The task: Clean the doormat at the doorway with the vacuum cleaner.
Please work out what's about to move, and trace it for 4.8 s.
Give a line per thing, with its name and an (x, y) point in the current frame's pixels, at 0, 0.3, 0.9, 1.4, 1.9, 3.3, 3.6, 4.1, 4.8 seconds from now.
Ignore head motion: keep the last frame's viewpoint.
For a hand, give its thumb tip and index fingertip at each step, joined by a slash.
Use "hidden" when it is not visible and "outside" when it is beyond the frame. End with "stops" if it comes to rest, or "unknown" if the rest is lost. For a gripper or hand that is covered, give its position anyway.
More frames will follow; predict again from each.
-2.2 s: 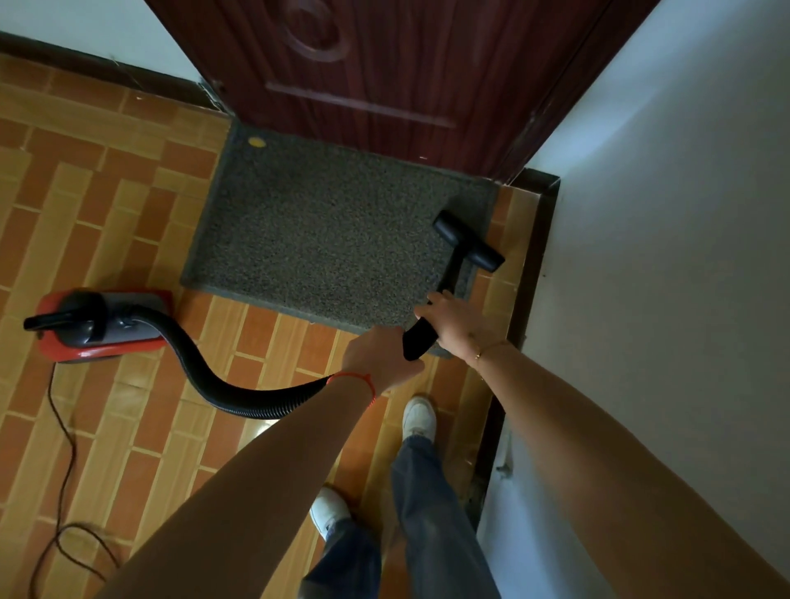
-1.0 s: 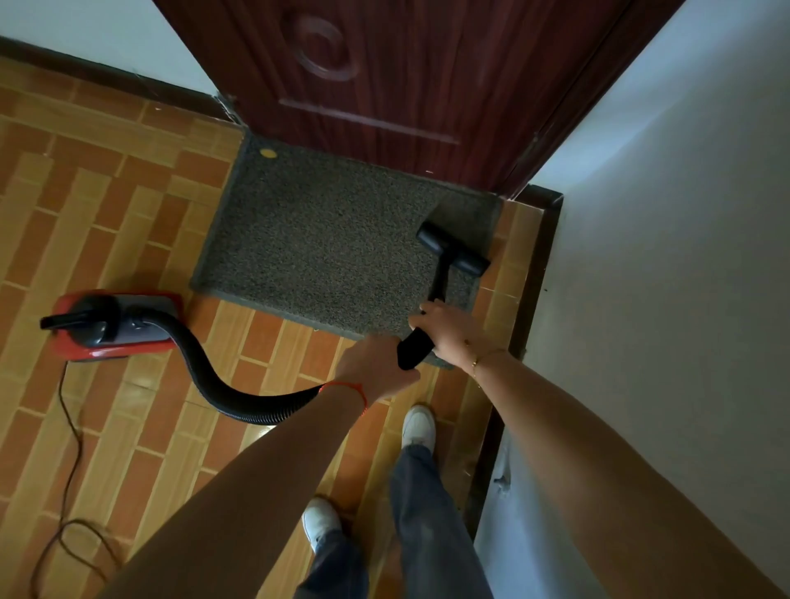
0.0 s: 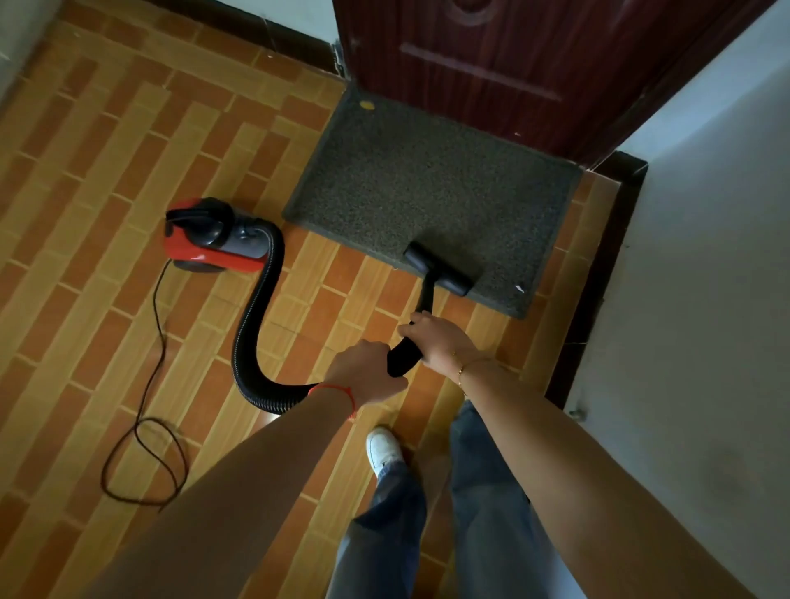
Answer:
black vacuum hose with wand and floor nozzle: (404, 356) (414, 329) (485, 192) (507, 147) (462, 178) (352, 271) (373, 198) (400, 106) (355, 120)
left hand: (396, 376)/(385, 375) (409, 347)/(397, 347) (486, 199)/(477, 205) (512, 151)/(500, 157) (463, 185)/(457, 191) (345, 283)/(337, 286) (368, 205)/(361, 207) (398, 109)/(395, 117) (352, 123)/(347, 129)
right hand: (423, 343)/(410, 342) (433, 317)/(418, 316) (498, 184)/(485, 188) (517, 138)/(503, 142) (475, 167)/(462, 171) (372, 257)/(355, 258) (387, 184)/(374, 189) (409, 98)/(403, 105) (366, 108)/(359, 116)

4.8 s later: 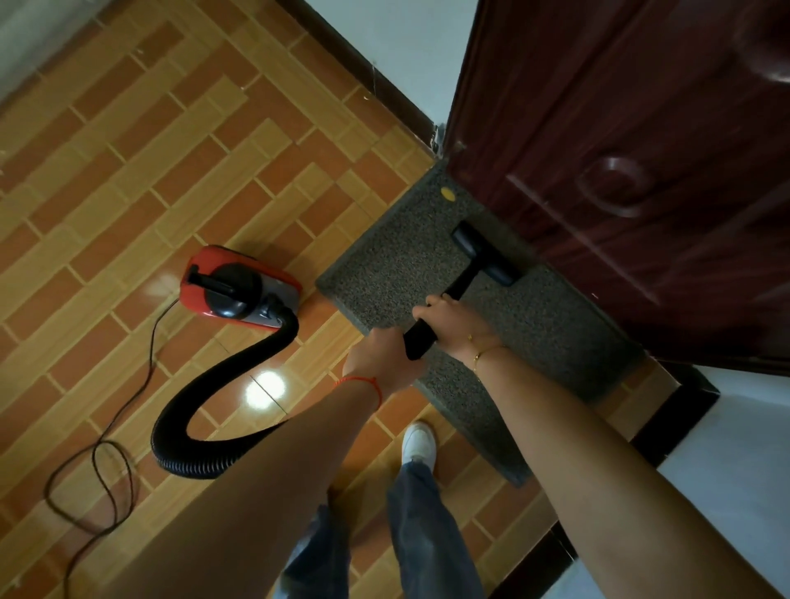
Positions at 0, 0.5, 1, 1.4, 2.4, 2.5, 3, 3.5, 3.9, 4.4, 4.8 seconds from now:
black vacuum hose with wand and floor nozzle: (418, 338) (287, 412) (201, 484) (224, 469) (380, 259) (383, 252) (388, 295) (332, 422) (288, 496) (314, 543) (361, 577)
left hand: (413, 358)/(405, 360) (273, 440)/(262, 437) (174, 521)/(169, 510) (199, 503)/(193, 499) (372, 277)/(365, 289) (373, 268)/(368, 281) (372, 311)/(366, 326) (318, 452)/(304, 454) (269, 533)/(259, 524) (288, 580)/(277, 569) outside
right hand: (437, 318)/(427, 320) (316, 389)/(300, 386) (237, 463)/(218, 454) (260, 444)/(239, 435) (394, 246)/(387, 250) (397, 240)/(389, 244) (402, 282)/(392, 285) (359, 402)/(344, 399) (319, 478)/(306, 470) (336, 526)/(333, 517) (378, 563)/(379, 546)

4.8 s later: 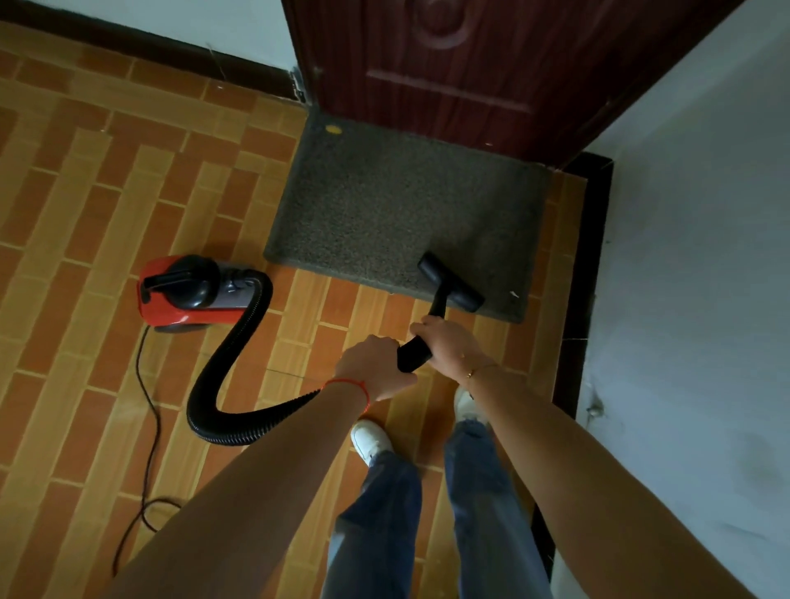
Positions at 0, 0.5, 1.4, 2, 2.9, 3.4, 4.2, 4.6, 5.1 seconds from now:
black vacuum hose with wand and floor nozzle: (413, 353) (476, 343) (539, 294) (495, 352) (472, 371) (496, 327) (543, 233) (549, 201) (519, 237)
left hand: (408, 374)/(394, 370) (477, 360)/(463, 351) (547, 306)/(532, 301) (500, 370)/(487, 366) (476, 389)/(466, 382) (505, 339)/(491, 332) (549, 241)/(539, 244) (559, 211)/(547, 215) (528, 246)/(516, 251)
right hand: (423, 348)/(417, 339) (489, 340)/(478, 327) (545, 288)/(534, 284) (504, 342)/(489, 338) (490, 359)/(471, 348) (513, 314)/(497, 304) (549, 223)/(531, 220) (556, 194)/(543, 194) (523, 222)/(512, 227)

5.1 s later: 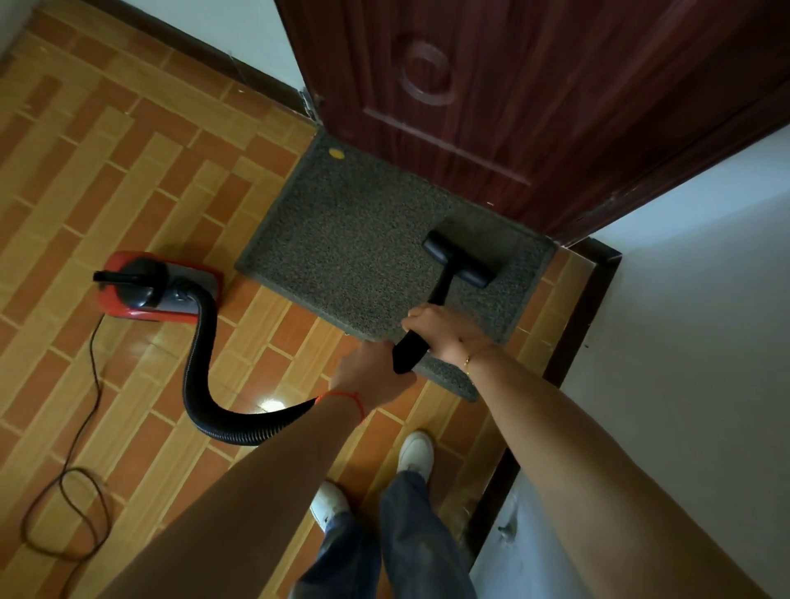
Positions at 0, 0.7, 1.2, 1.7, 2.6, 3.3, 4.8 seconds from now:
black vacuum hose with wand and floor nozzle: (410, 351) (265, 466) (263, 456) (328, 329) (342, 248) (184, 365) (278, 185)
left hand: (405, 369)/(394, 370) (249, 497)/(239, 496) (243, 485)/(236, 481) (316, 347)/(309, 348) (333, 261)/(328, 265) (162, 389)/(157, 387) (263, 193)/(261, 201)
right hand: (428, 332)/(415, 333) (296, 440)/(277, 438) (293, 431)/(273, 427) (347, 307)/(334, 312) (357, 233)/(347, 239) (216, 343)/(201, 349) (296, 176)/(286, 183)

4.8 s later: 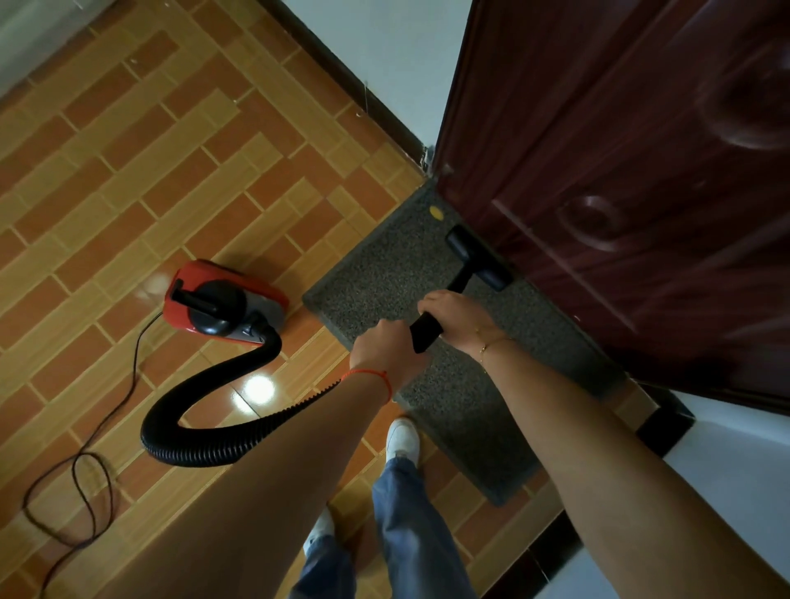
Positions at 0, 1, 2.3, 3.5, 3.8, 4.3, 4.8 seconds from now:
black vacuum hose with wand and floor nozzle: (425, 331) (250, 430) (486, 457) (423, 564) (345, 592) (261, 596) (202, 528)
left hand: (415, 349)/(407, 352) (230, 459)/(220, 451) (475, 478)/(466, 473) (404, 598)/(394, 579) outside outside (101, 532)/(108, 489)
right hand: (439, 316)/(427, 321) (278, 414)/(271, 418) (497, 449)/(493, 446) (432, 552)/(431, 552) (362, 576)/(361, 584) (282, 580)/(285, 590) (218, 536)/(230, 504)

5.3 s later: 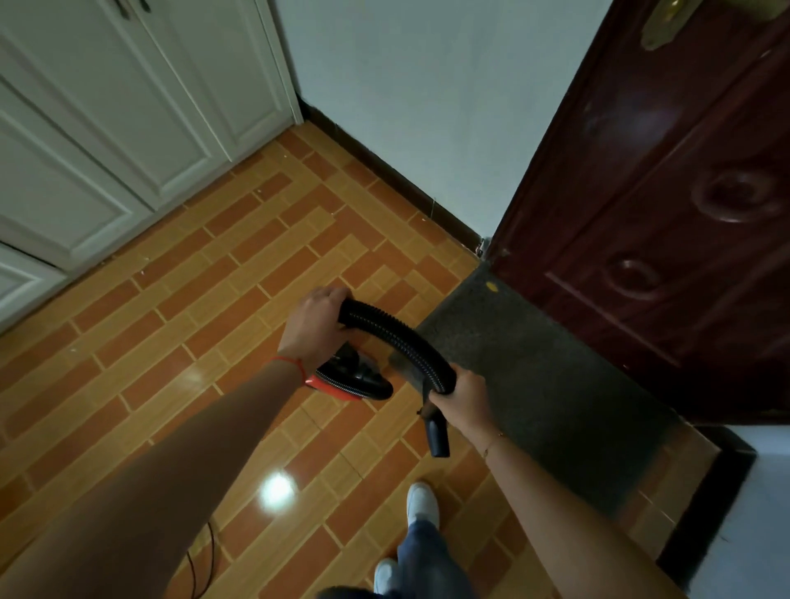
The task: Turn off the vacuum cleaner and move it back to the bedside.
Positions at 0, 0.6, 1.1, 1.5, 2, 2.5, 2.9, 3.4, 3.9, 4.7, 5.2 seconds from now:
red and black vacuum cleaner body: (342, 372) (342, 372) (321, 355) (322, 354) (312, 347) (311, 345) (319, 351) (319, 351) (319, 351) (319, 357) (286, 362)
black vacuum hose with wand and floor nozzle: (434, 369) (403, 332) (391, 331) (381, 322) (365, 309) (356, 311) (353, 310) (350, 308) (351, 307) (359, 305) (335, 278)
left hand: (349, 330)/(349, 306) (305, 326)/(292, 324) (310, 348)/(306, 347) (311, 350)/(312, 340) (313, 349)/(320, 333) (302, 347)/(313, 327) (294, 363)/(295, 339) (290, 369)/(295, 341) (303, 362)/(300, 335) (318, 360)/(320, 356) (290, 365)/(290, 359)
right hand: (433, 392)/(434, 378) (388, 350)/(392, 341) (375, 342)/(383, 337) (351, 339)/(385, 316) (331, 344)/(369, 310) (338, 343)/(360, 317) (336, 337)/(354, 318) (333, 333)/(350, 317) (334, 333)/(351, 316) (339, 332)/(357, 313) (309, 313)/(330, 287)

